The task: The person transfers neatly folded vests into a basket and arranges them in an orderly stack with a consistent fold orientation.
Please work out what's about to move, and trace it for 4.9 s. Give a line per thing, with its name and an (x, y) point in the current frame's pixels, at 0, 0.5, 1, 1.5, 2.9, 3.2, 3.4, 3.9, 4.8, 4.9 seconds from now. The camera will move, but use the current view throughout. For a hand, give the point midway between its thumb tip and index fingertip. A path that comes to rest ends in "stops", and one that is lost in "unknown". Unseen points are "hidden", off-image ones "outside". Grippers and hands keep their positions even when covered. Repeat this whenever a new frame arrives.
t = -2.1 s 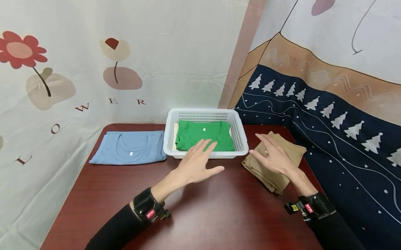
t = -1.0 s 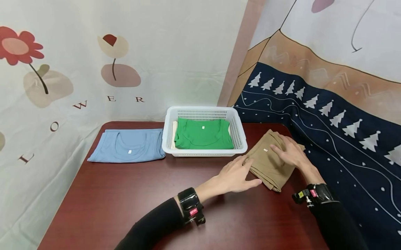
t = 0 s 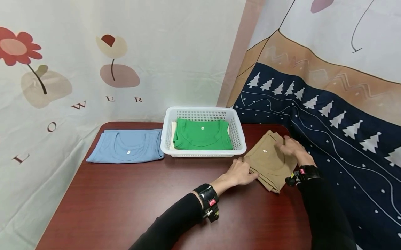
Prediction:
folded tan vest: (272, 160) (271, 164) (273, 167) (273, 170) (242, 185) (231, 186) (222, 186) (207, 187) stops
left hand: (255, 166) (252, 172) (252, 173) (252, 175) (214, 171) (202, 171) (193, 171) (179, 169) (179, 183) (179, 183)
right hand: (283, 139) (286, 143) (287, 153) (287, 155) (261, 177) (251, 179) (243, 182) (229, 184) (225, 184) (225, 184)

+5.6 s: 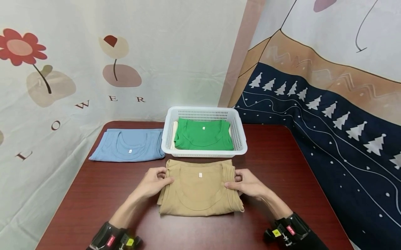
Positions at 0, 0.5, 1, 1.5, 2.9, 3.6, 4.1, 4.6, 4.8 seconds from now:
folded tan vest: (200, 187) (198, 184) (196, 179) (197, 169) (202, 128) (203, 122) (204, 124) (203, 128) (202, 128)
left hand: (174, 179) (168, 174) (165, 168) (163, 158) (173, 116) (176, 112) (179, 113) (176, 117) (177, 117)
right hand: (227, 185) (226, 181) (227, 175) (230, 165) (236, 125) (234, 118) (233, 119) (233, 123) (232, 124)

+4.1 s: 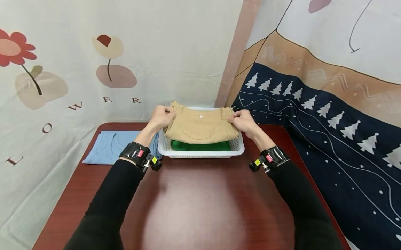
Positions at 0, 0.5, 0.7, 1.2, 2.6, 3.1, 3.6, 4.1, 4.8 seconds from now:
folded tan vest: (201, 125) (200, 128) (199, 129) (199, 132) stops
left hand: (176, 114) (172, 118) (173, 118) (177, 120) (176, 132) (182, 127) (184, 123) (183, 121) (176, 112)
right hand: (230, 119) (230, 123) (229, 124) (230, 126) (226, 131) (222, 131) (220, 126) (220, 126) (223, 121)

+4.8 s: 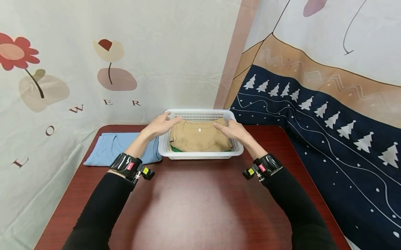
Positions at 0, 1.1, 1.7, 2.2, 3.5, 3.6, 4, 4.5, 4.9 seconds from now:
left hand: (175, 113) (142, 126) (117, 134) (109, 139) (97, 144) (95, 146) (93, 149) stops
right hand: (222, 122) (200, 129) (177, 147) (159, 171) (157, 161) (157, 161) (155, 157) (153, 152) (153, 155)

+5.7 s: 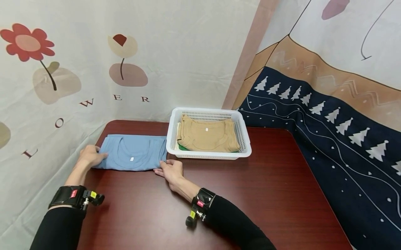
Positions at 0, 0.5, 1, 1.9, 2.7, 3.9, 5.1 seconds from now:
folded light blue vest: (132, 152) (135, 160) (142, 169) (164, 183) (183, 182) (182, 182) (189, 187)
left hand: (101, 153) (102, 162) (108, 170) (133, 184) (150, 185) (154, 180) (159, 184)
right hand: (162, 162) (165, 172) (174, 182) (201, 200) (219, 197) (209, 181) (224, 187)

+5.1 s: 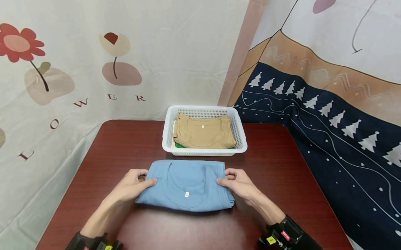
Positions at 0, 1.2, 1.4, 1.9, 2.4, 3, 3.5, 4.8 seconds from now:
folded light blue vest: (187, 185) (203, 145) (204, 138) (206, 125) (206, 122) (204, 128) (204, 131) hidden
left hand: (156, 182) (171, 142) (172, 134) (175, 121) (176, 118) (179, 121) (182, 125) unknown
right hand: (221, 183) (238, 141) (239, 134) (236, 120) (233, 117) (230, 123) (229, 127) unknown

